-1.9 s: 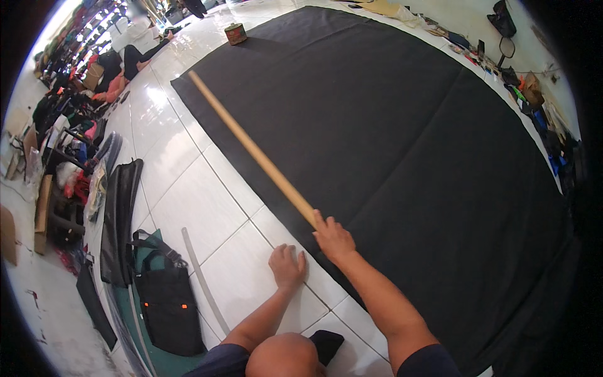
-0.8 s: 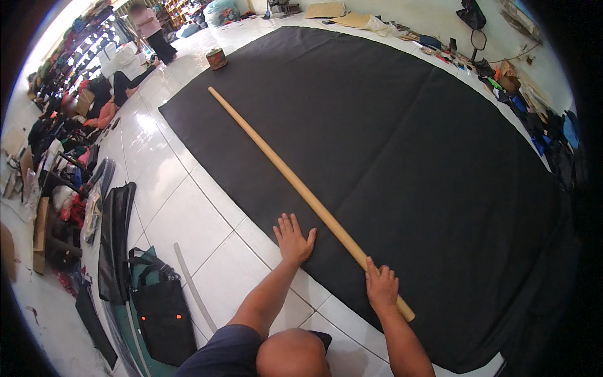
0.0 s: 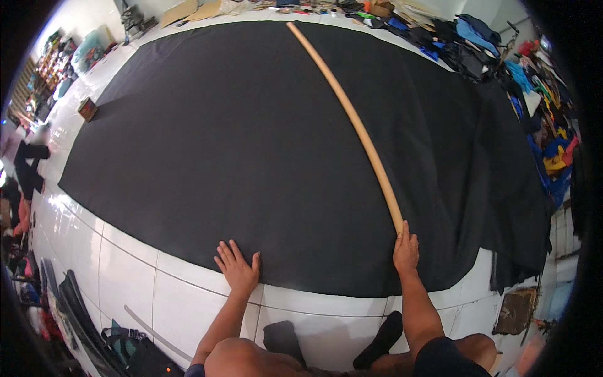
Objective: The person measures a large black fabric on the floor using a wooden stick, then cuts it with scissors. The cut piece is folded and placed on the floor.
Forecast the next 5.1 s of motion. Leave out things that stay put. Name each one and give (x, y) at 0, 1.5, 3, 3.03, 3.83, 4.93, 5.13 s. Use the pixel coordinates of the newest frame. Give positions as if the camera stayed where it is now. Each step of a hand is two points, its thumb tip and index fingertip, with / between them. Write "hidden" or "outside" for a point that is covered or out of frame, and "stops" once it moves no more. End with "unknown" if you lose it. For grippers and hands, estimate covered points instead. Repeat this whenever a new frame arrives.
long wooden stick: (362, 132) (230, 257) (197, 162) (197, 164) (213, 76) (195, 58) (190, 79)
left hand: (256, 254)/(230, 242) (220, 262)/(200, 257) (199, 174)/(178, 176) (201, 176)/(179, 177) (211, 194)/(188, 194) (219, 196)/(196, 195) (218, 196)/(194, 195)
right hand: (400, 236)/(407, 222) (360, 286)/(354, 269) (281, 189)/(274, 171) (275, 186)/(267, 169) (284, 90)/(282, 81) (208, 64)/(210, 57) (235, 90)/(234, 83)

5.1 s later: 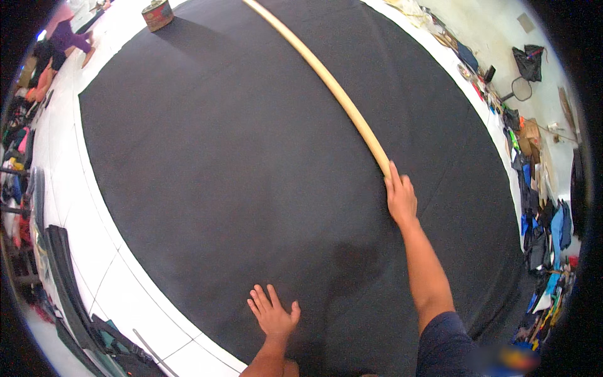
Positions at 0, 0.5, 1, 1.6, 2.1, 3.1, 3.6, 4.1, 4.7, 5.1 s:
long wooden stick: (339, 94) (450, 168) (376, 278) (451, 351) (430, 351) outside (165, 329) stops
large black fabric: (287, 179) (287, 179) (287, 179) (287, 179) (287, 179) (287, 179) (287, 179) (383, 296) (405, 302) (398, 288)
left hand: (293, 303)/(267, 286) (288, 295)/(263, 278) (287, 282)/(261, 267) (269, 338)/(256, 322) (254, 347)/(232, 335) (241, 363)/(232, 352) (199, 330)/(174, 323) (246, 323)/(233, 312) (243, 324)/(245, 319) (254, 335)/(253, 329)
right hand: (388, 179)/(392, 163) (443, 252)/(453, 240) (378, 337)/(388, 328) outside/(412, 374) (383, 372)/(395, 366) outside outside outside outside outside

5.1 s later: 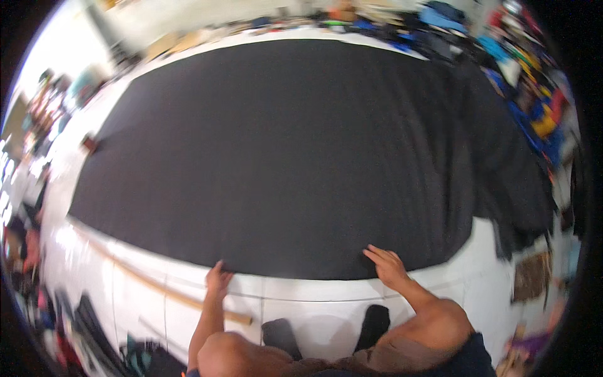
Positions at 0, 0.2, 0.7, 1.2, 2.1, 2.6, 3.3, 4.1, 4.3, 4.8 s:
long wooden stick: (151, 281) (151, 281) (151, 281) (143, 292) (175, 326) stops
large black fabric: (306, 156) (269, 156) (266, 167) (352, 193) (352, 193) (352, 193) (359, 199) (354, 197) (354, 197) (355, 192)
black-handled scissors: hidden hidden hidden hidden (442, 303) (428, 309) (399, 294) (398, 292) (400, 289) (399, 281)
left hand: (219, 262)/(222, 263) (224, 259)/(224, 262) (229, 269)/(229, 272) (194, 313)/(178, 310) (222, 260)/(225, 244) (369, 284)/(373, 271) stops
right hand: (378, 264)/(367, 251) (380, 278)/(379, 261) (398, 278)/(402, 263) (418, 303)/(427, 292) (395, 352)/(399, 345) (387, 368)/(388, 363) (371, 324)/(373, 327) (371, 320)/(370, 323) (373, 315)/(372, 319) (371, 306)/(371, 314)

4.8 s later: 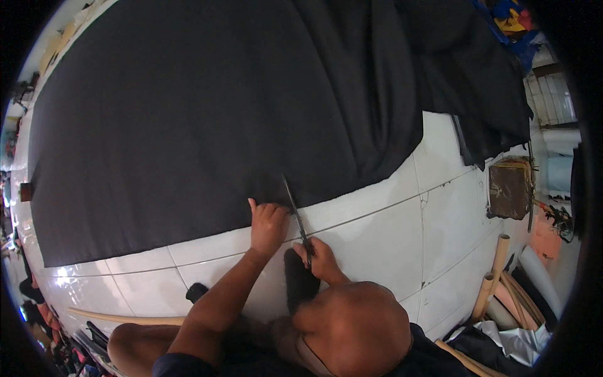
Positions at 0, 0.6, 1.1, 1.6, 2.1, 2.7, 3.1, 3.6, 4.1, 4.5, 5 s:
large black fabric: (250, 104) (242, 79) (242, 91) (244, 89) (244, 84) (244, 77) (252, 88) (250, 87) (246, 87) (247, 93) (247, 93)
black-handled scissors: (301, 226) (296, 207) (288, 181) (283, 162) (276, 142) (272, 137) (262, 99) (250, 55) (243, 31) (246, 30) (243, 35)
left hand: (285, 216)/(287, 208) (285, 234)/(286, 210) (284, 235)/(285, 212) (286, 238)/(286, 212) (292, 239)/(289, 209) (298, 239)/(298, 206) (294, 242)/(301, 212) (292, 243)/(302, 217) (293, 248)/(302, 219) (285, 149)/(270, 132) (256, 80)/(231, 66)
right hand: (295, 246)/(302, 252) (290, 228)/(297, 235) (282, 202)/(294, 216) (277, 181)/(289, 198) (270, 158)/(281, 177) (267, 152)/(277, 171) (253, 112)/(265, 132) (241, 66)/(253, 84) (232, 37)/(243, 55) (234, 38)/(243, 50) (233, 44)/(243, 57)

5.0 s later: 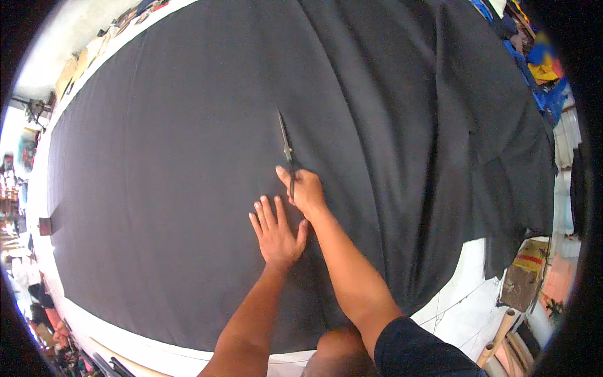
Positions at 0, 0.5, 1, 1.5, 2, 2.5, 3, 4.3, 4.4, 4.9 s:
black-handled scissors: (288, 154) (271, 94) (261, 61) (262, 41) (257, 26) (252, 2) outside (355, 134) (351, 133) (445, 227)
left hand: (303, 219)/(275, 196) (306, 236)/(279, 216) (308, 239)/(281, 222) (275, 168)/(258, 155) (255, 65)/(238, 55) (255, 71)/(239, 59) (258, 77)/(242, 66) (247, 67)/(230, 57) (240, 66)/(225, 58) (138, 302)/(138, 304)
right hand: (277, 168)/(289, 185) (271, 143)/(284, 161) (259, 94)/(274, 109) (261, 63)/(272, 78) (256, 64)/(268, 82) (250, 29)/(261, 40) (245, 4)/(254, 13) (338, 178)/(367, 174) (334, 177)/(362, 173) (398, 239)/(411, 236)

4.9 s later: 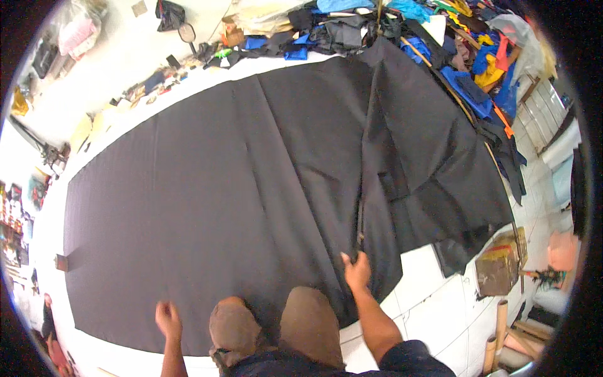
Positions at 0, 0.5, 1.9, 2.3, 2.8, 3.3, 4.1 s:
large black fabric: (273, 193) (273, 193) (398, 166) (408, 137) (421, 118) (462, 50) (246, 149)
black-handled scissors: (360, 238) (376, 345) (370, 351) stops
left hand: (171, 304)/(170, 306) (198, 357)/(188, 348) (326, 148)/(324, 215) (401, 95)/(397, 118) outside outside (84, 99)/(96, 88)
right hand: (344, 255)/(357, 253) (358, 357)/(363, 355) (413, 367)/(425, 303) (502, 71)/(477, 81) unknown

